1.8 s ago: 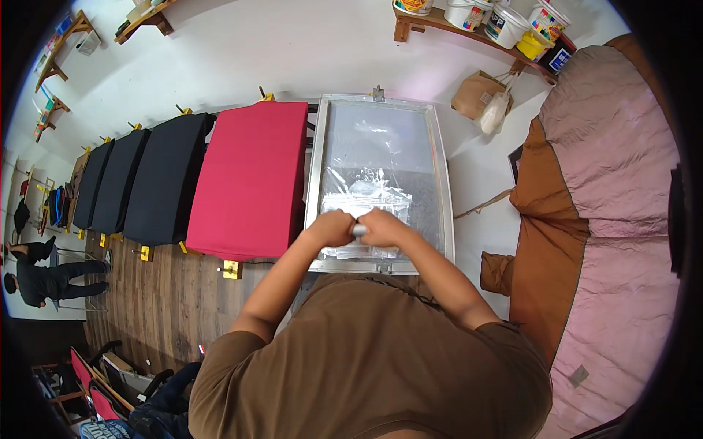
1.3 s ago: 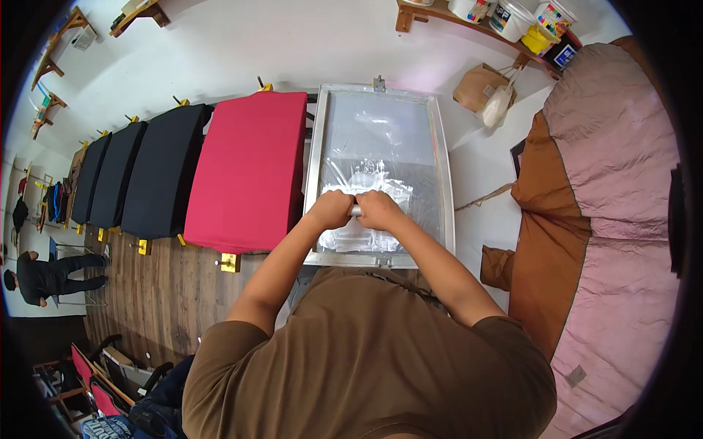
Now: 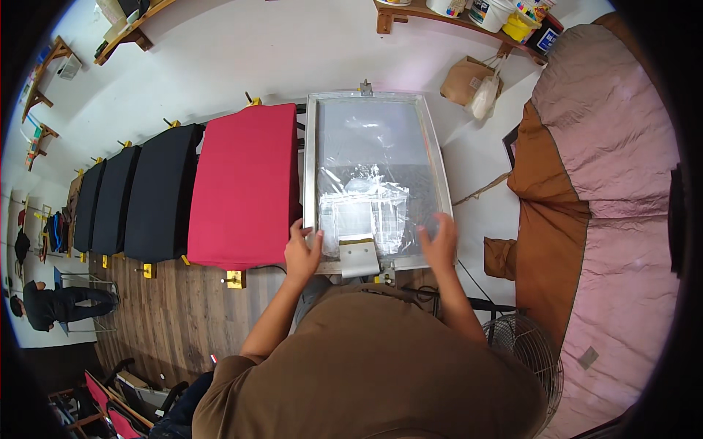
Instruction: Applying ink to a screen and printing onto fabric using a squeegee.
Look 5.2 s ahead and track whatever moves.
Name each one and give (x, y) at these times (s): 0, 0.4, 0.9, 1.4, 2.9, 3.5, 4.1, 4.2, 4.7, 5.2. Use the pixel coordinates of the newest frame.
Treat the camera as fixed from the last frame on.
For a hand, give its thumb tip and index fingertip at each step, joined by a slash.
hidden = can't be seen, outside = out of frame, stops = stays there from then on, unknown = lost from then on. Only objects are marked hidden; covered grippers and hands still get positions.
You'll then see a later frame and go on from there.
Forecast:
aluminum screen printing frame: (373, 179) (374, 179) (377, 167) (362, 170) (358, 174) stops
left hand: (323, 235)/(302, 222) (314, 227)/(296, 225) (307, 222)/(299, 223) (277, 216)/(278, 227) (283, 215)/(291, 226) (287, 216)/(293, 228) (290, 215)/(293, 223) (291, 216)/(293, 223) (291, 220)/(291, 224) (292, 219)/(282, 225)
right hand: (422, 228)/(436, 216) (440, 227)/(446, 232) (451, 226)/(455, 232) (421, 215)/(425, 215) (422, 216)/(426, 222) (421, 215)/(426, 220) (421, 215)/(425, 219) (420, 213)/(425, 219) stops

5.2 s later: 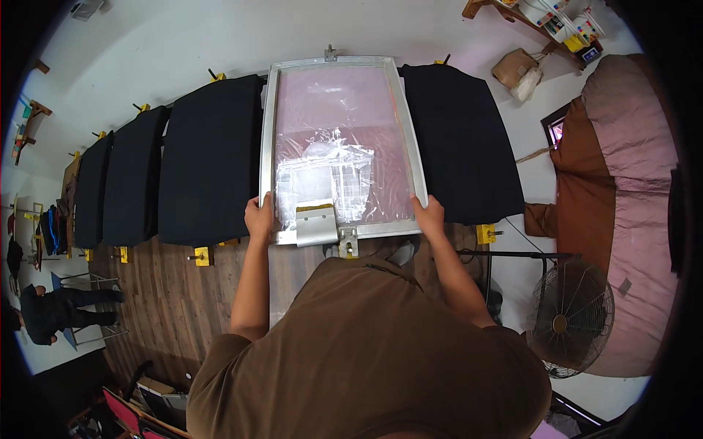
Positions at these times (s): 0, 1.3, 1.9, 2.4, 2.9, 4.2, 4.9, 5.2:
metal-handled squeegee: (315, 224) (315, 224) (315, 224) (313, 218) (313, 189) (364, 182) (356, 179) (353, 178)
left hand: (268, 193)/(261, 200) (272, 191)/(266, 203) (275, 191)/(274, 201) (281, 189)/(277, 196) stops
right hand: (412, 195)/(420, 201) (408, 196)/(416, 200) (383, 207)/(392, 198) (332, 236)/(323, 219) (324, 193)/(323, 182) (367, 180)/(370, 180) (358, 178)/(366, 180) (357, 174)/(369, 173)

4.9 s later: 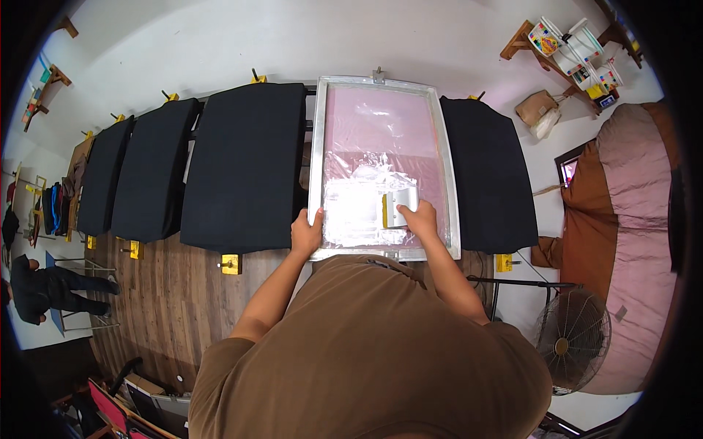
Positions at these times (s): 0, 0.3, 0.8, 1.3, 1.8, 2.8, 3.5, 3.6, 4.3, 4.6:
metal-handled squeegee: (400, 209) (398, 208) (402, 208) (405, 200) (376, 196) (367, 191) (363, 185) (362, 188) (366, 191) (369, 183)
right hand: (400, 207)/(405, 209) (400, 203)/(410, 203) (406, 206)/(408, 203) (412, 196)/(410, 196) (382, 191)/(385, 183) (368, 195)/(372, 180) (366, 190)/(366, 175) (366, 195)/(366, 179) (369, 197)/(374, 184) (373, 189)/(382, 177)

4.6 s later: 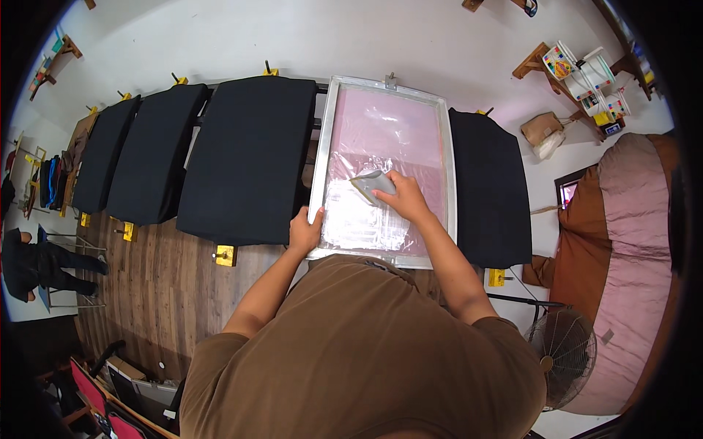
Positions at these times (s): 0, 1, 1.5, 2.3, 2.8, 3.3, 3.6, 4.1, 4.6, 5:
metal-handled squeegee: (372, 188) (369, 192) (358, 189) (356, 190) (356, 186) (352, 189) (355, 182) (363, 191) (357, 189) (357, 204)
left hand: (323, 209)/(314, 214) (322, 209)/(313, 213) (321, 209)/(313, 214) (316, 208)/(304, 205) (359, 195)/(361, 163) (350, 194)/(347, 186) (351, 189)/(345, 179) (355, 195)/(352, 187) (349, 194)/(346, 188) (346, 206)/(346, 202)
right hand: (376, 194)/(385, 183) (371, 198)/(376, 186) (361, 198)/(364, 184) (364, 197)/(364, 188) (363, 195)/(363, 185) (361, 195)/(361, 187) (361, 193)/(361, 172) (366, 198)/(369, 191) (364, 195)/(365, 190) (367, 207)/(366, 202)

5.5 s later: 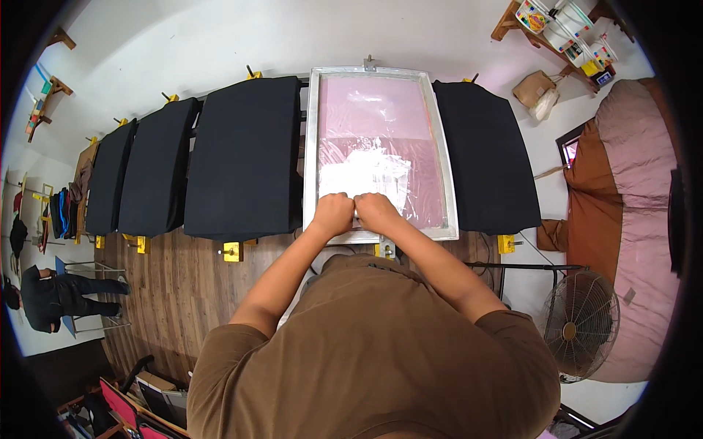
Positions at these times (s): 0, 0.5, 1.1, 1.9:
metal-handled squeegee: (355, 214) (352, 178) (357, 219) (354, 177)
left hand: (345, 213)/(344, 211) (341, 180)/(341, 177) (348, 215)/(347, 213) (343, 180)/(343, 178)
right hand: (363, 213)/(362, 207) (360, 180)/(360, 175) (366, 216)/(364, 210) (363, 180)/(364, 176)

